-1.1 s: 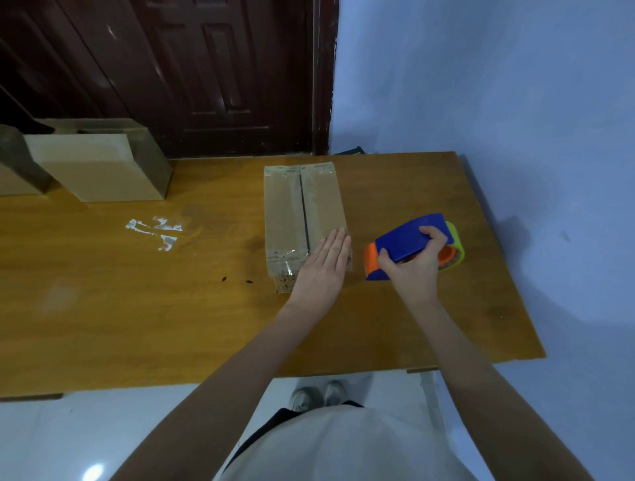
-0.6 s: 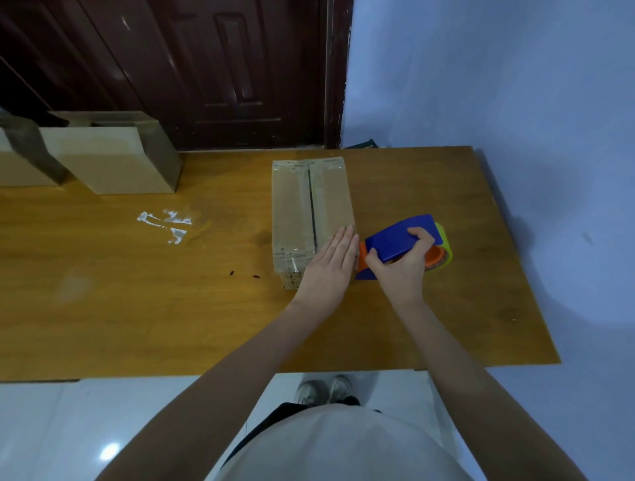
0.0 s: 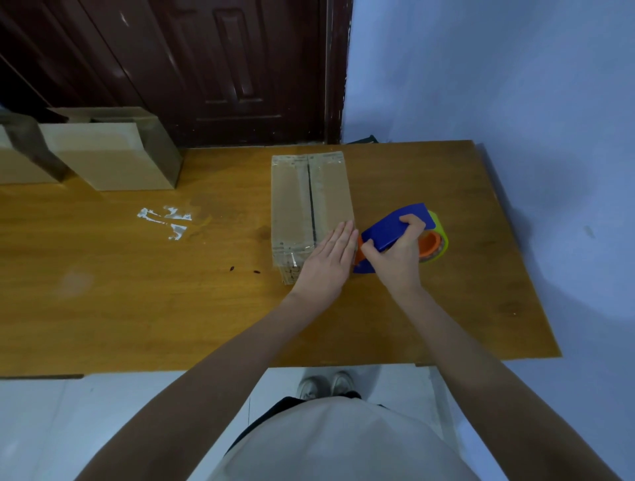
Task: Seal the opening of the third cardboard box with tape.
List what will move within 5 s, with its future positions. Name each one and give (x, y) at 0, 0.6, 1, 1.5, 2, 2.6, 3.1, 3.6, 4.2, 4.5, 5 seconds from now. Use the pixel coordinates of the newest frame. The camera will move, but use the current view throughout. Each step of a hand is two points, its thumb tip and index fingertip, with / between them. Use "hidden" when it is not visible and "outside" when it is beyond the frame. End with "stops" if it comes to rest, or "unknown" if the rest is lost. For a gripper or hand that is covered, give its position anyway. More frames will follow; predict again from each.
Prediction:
blue and orange tape dispenser with yellow roll: (401, 239) (401, 238) (394, 264) (416, 262) (416, 278) (424, 276) (434, 291) (434, 290) (430, 294) stops
left hand: (339, 258)/(356, 222) (337, 258)/(356, 221) (340, 256)/(356, 220) (344, 269)/(357, 233) (422, 311)/(421, 305) (414, 281)/(415, 286) unknown
right hand: (368, 241)/(398, 217) (364, 233)/(391, 208) (361, 268)/(381, 241) (397, 234)/(425, 231) (424, 237)/(418, 253) (434, 255)/(423, 263) (445, 275)/(443, 267) (447, 261)/(446, 258) (362, 237)/(359, 230) (366, 241)/(357, 235) (367, 260)/(361, 248)

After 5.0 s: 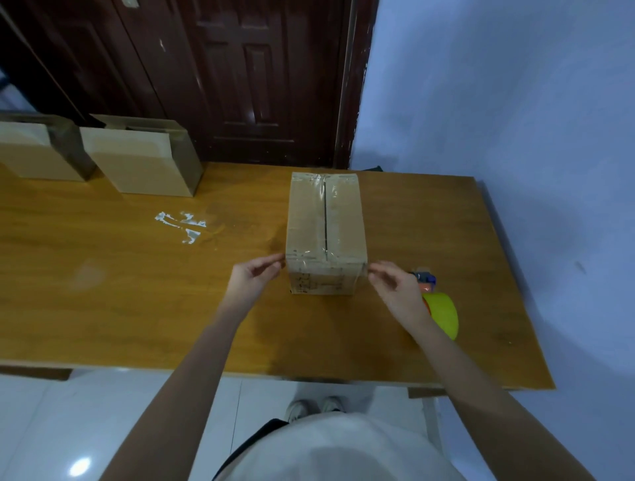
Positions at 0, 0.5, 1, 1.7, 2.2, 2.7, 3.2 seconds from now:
left hand: (278, 266)/(280, 253) (295, 267)/(286, 258) (294, 268)/(287, 259) (300, 261)/(286, 248) (306, 265)/(306, 252) (322, 266)/(307, 261) (292, 270)/(307, 251)
right hand: (371, 276)/(367, 264) (358, 268)/(362, 266) (362, 269)/(364, 267) (361, 265)/(371, 256) (353, 271)/(345, 253) (325, 272)/(343, 255) (354, 266)/(347, 261)

